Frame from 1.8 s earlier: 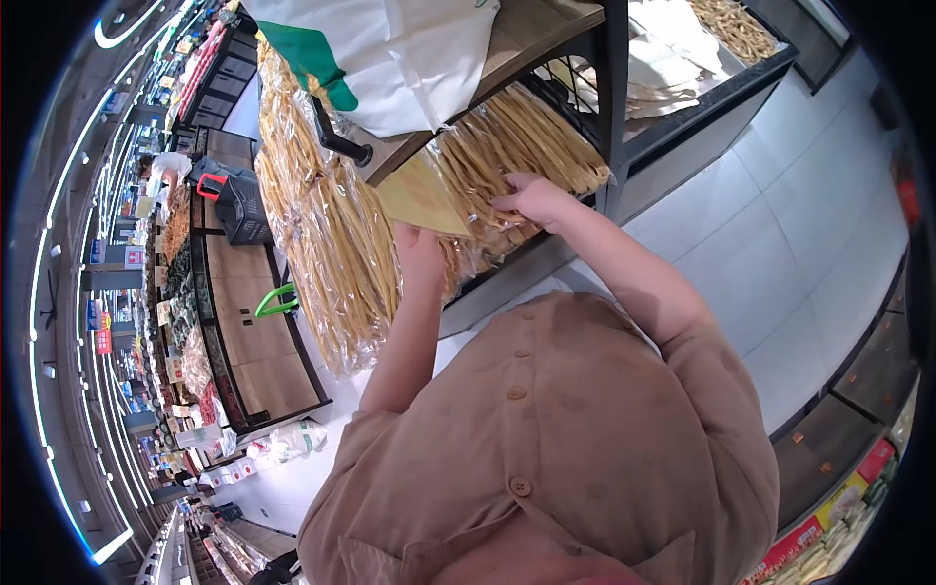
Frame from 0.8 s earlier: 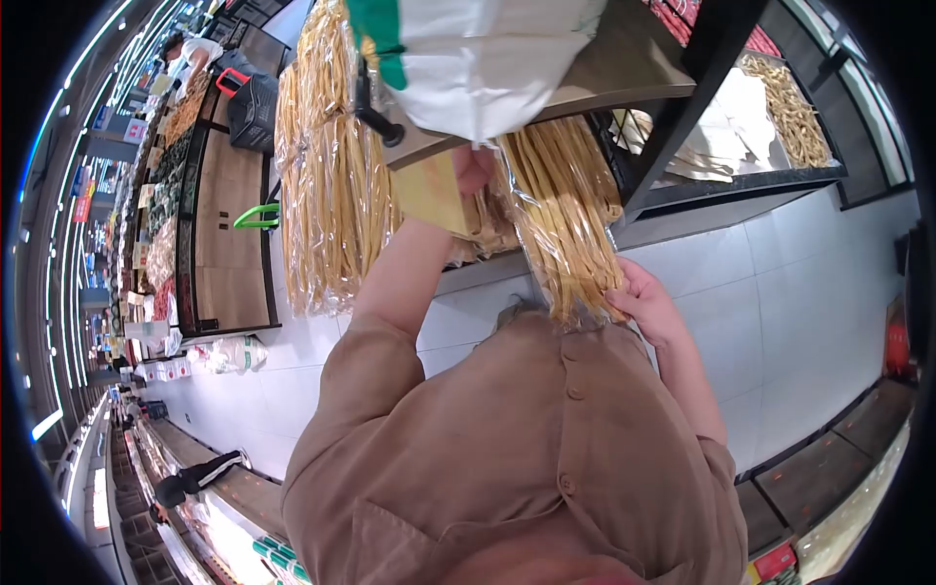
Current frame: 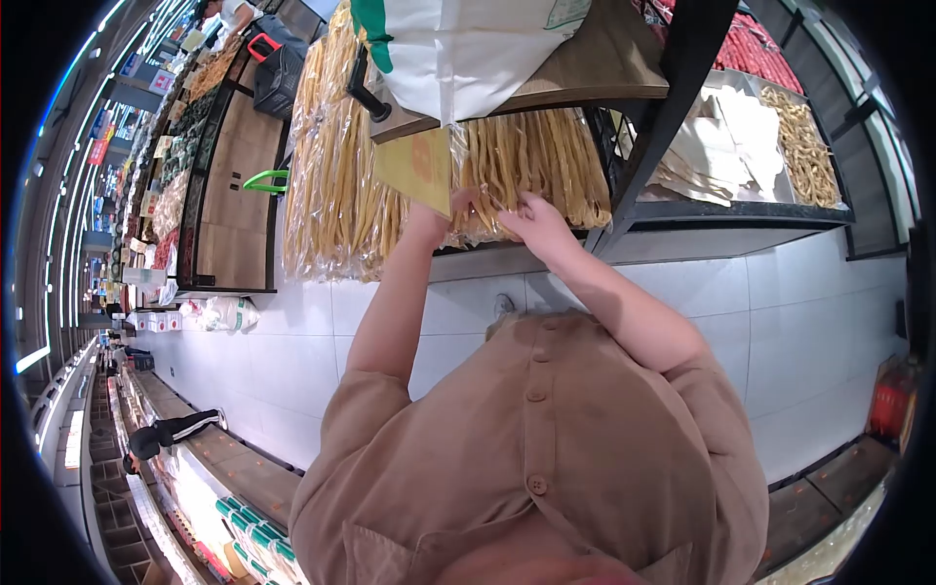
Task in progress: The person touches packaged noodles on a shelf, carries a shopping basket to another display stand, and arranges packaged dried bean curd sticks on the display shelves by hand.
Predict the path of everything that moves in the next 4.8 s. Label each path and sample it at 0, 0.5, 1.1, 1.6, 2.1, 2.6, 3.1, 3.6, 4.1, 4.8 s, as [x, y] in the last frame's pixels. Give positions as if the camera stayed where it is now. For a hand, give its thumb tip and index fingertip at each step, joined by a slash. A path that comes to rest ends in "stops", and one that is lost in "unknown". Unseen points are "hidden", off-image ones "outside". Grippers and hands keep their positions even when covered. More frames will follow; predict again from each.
clear bag of dried bean curd sticks: [573, 164] [573, 164] [576, 149] [569, 167] [558, 186] [536, 197] stops
left hand: [470, 190]/[457, 163] [546, 272]/[531, 226] [558, 162]/[560, 171] [559, 173]/[562, 165] [546, 196]/[539, 160] [527, 212]/[514, 175] [523, 214]/[514, 175] [523, 213]/[508, 170] [521, 223]/[508, 176] [526, 227]/[513, 186]
right hand: [499, 214]/[503, 197] [598, 217]/[590, 216] [577, 184]/[572, 191] [569, 245]/[570, 215] [544, 134]/[537, 124] [539, 101]/[542, 95] stops

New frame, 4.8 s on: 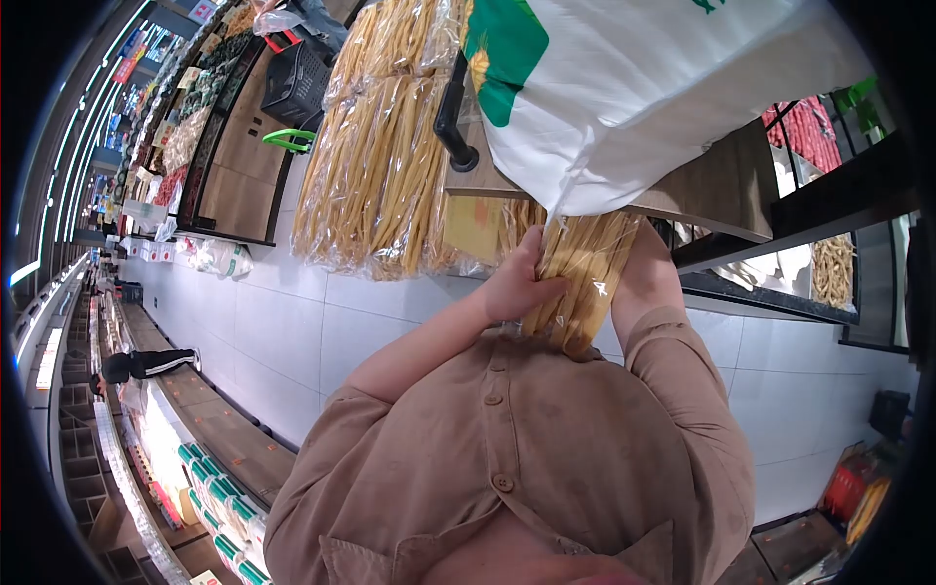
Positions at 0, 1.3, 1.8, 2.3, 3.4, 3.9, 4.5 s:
clear bag of dried bean curd sticks: [585, 271] [540, 223] [561, 210] [577, 221] [600, 167] [615, 177] [615, 177]
left hand: [566, 285]/[563, 238] [564, 262]/[557, 228] [593, 252]/[586, 219] [604, 200]/[606, 194] [560, 306]/[561, 251] [388, 313]/[357, 292] [331, 245]/[322, 223]
right hand: [599, 138]/[601, 135] [606, 169]/[609, 167] [602, 299]/[623, 252] [603, 322]/[623, 272] [575, 267]/[591, 223] [502, 358]/[494, 339] [338, 188]/[356, 157]

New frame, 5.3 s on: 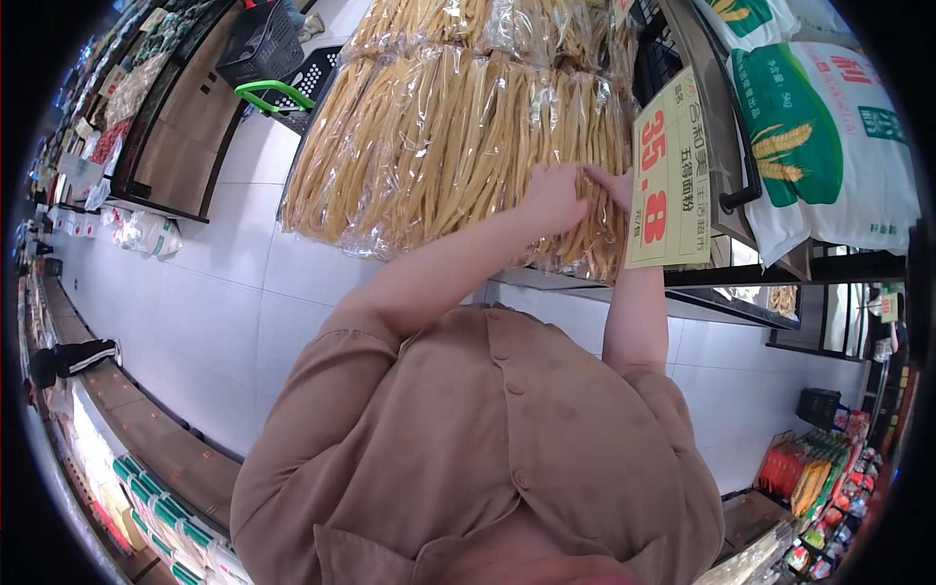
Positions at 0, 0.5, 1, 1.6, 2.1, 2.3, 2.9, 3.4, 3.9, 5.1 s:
clear bag of dried bean curd sticks: [585, 154] [585, 174] [582, 182] [596, 188] [594, 171] [567, 177] stops
left hand: [589, 204]/[574, 166] [599, 129]/[596, 134] [589, 113]/[601, 128] [617, 169]/[615, 165] [583, 251]/[566, 204] [527, 262]/[514, 203] [409, 244]/[373, 193] [281, 361]/[247, 338] [266, 354]/[237, 340] [209, 174]/[209, 144]
right hand: [588, 169]/[634, 142] [650, 184]/[639, 166] [612, 249]/[613, 213] [617, 250]/[618, 226] [624, 214]/[629, 196] [611, 208]/[629, 176] [494, 302]/[502, 276] [208, 254]/[180, 210] [84, 277]/[66, 283] [307, 137]/[331, 108]

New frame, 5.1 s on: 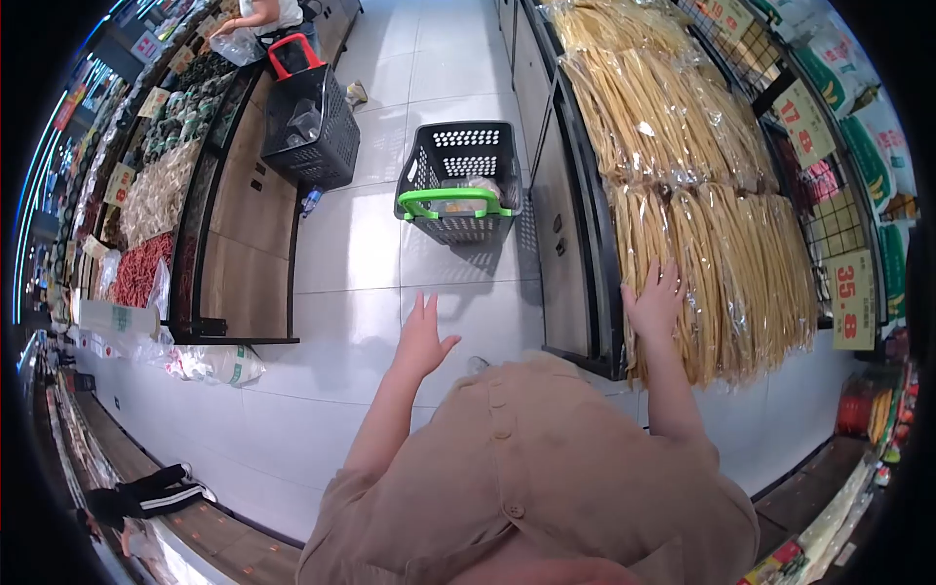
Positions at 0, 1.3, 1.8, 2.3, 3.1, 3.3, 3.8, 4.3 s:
black shopping basket with green handle: [462, 181] [482, 122] [548, 89] stops
clear bag of dried bean curd sticks: [600, 117] [600, 117] [596, 113] [597, 97] [608, 126] stops
left hand: [456, 340]/[431, 293] [479, 159]/[470, 155] [521, 108]/[517, 89] [598, 67]/[612, 83] [598, 41]/[609, 54] [596, 43]/[603, 52] [624, 52]/[617, 33] [642, 68]/[636, 67]
right hand: [628, 287]/[660, 258] [624, 130]/[645, 109] [633, 122]/[648, 109] [622, 93]/[662, 82] [669, 179]/[671, 182] [667, 185]/[669, 186] [683, 168]/[703, 182] [680, 164]/[702, 193]

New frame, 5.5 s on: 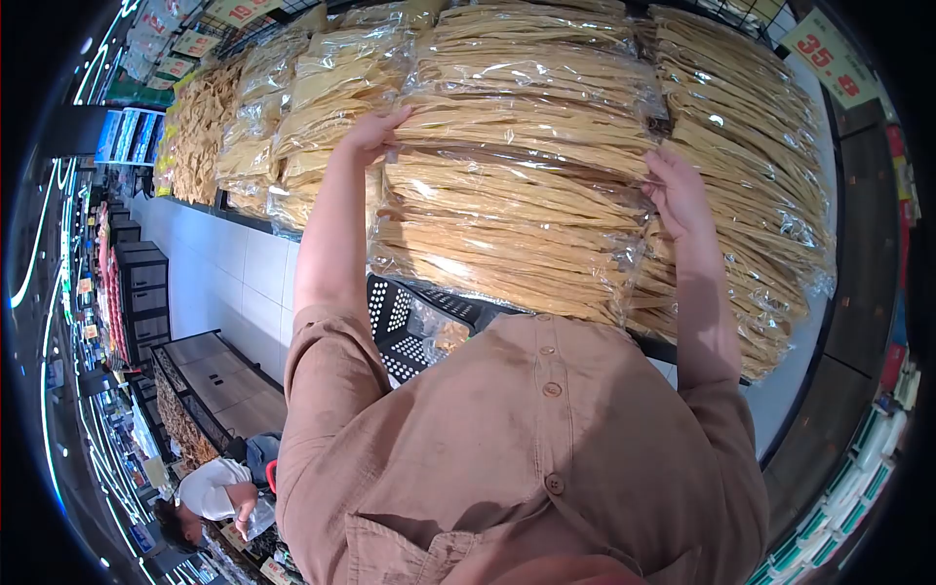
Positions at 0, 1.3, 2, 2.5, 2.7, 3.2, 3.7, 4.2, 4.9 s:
clear bag of dried bean curd sticks: [526, 135] [518, 114] [518, 114] [518, 114] [518, 114] [521, 90] [525, 71] [531, 68] [532, 98]
clear bag of dried bean curd sticks: [534, 85] [527, 72] [518, 36] [510, 46] [501, 7] [501, 7] [501, 7] hidden hidden
left hand: [410, 107]/[411, 120] [431, 61]/[410, 66] [421, 60]/[417, 54] [404, 82]/[413, 74] [418, 52]/[407, 41] [443, 62]/[421, 64] [420, 83]/[414, 58] [414, 45]/[399, 39] [483, 282]/[436, 240]
right hand: [648, 154]/[640, 148] [641, 102]/[647, 97] [641, 84]/[644, 74] [657, 97]/[649, 82] [647, 87]/[641, 70] [619, 109]/[627, 82] [652, 94]/[646, 79] [644, 62]/[643, 70] [558, 226]/[547, 169]

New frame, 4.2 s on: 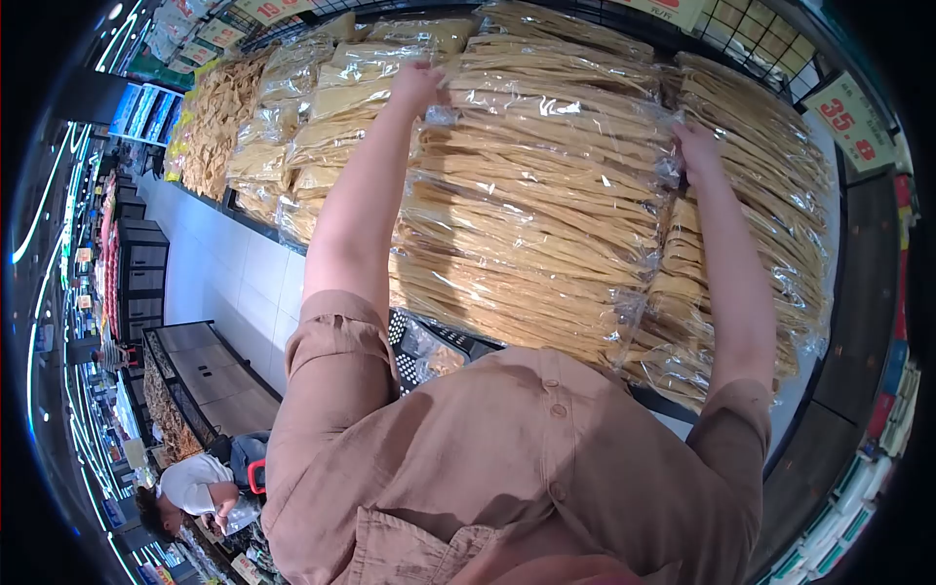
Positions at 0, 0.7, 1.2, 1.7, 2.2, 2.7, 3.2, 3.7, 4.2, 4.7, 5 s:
black shopping basket with green handle: [431, 351] [431, 351] [386, 381] [355, 387] [331, 377] [314, 364] [281, 334] [261, 309] [252, 301] [244, 295] [244, 290]
clear bag of dried bean curd sticks: [556, 111] [552, 141] [552, 141] [552, 141] [552, 141] hidden hidden hidden hidden hidden hidden
left hand: [441, 72]/[426, 63] [489, 334]/[448, 290] [454, 419]/[437, 419] [419, 405]/[410, 406] [383, 382]/[376, 384] [360, 367]/[354, 369] [316, 337]/[314, 340] [287, 315]/[282, 316] [275, 305]/[272, 310] [271, 301]/[267, 304] [270, 299]/[267, 301]
right hand: [668, 117]/[666, 124] [566, 281]/[563, 225] [506, 371]/[483, 319] [477, 353]/[464, 306] [470, 344]/[467, 299] [343, 323]/[309, 288] [308, 258]/[287, 246] [297, 247]/[281, 205] [301, 239]/[288, 203] [295, 242]/[283, 206] [297, 241]/[285, 211]

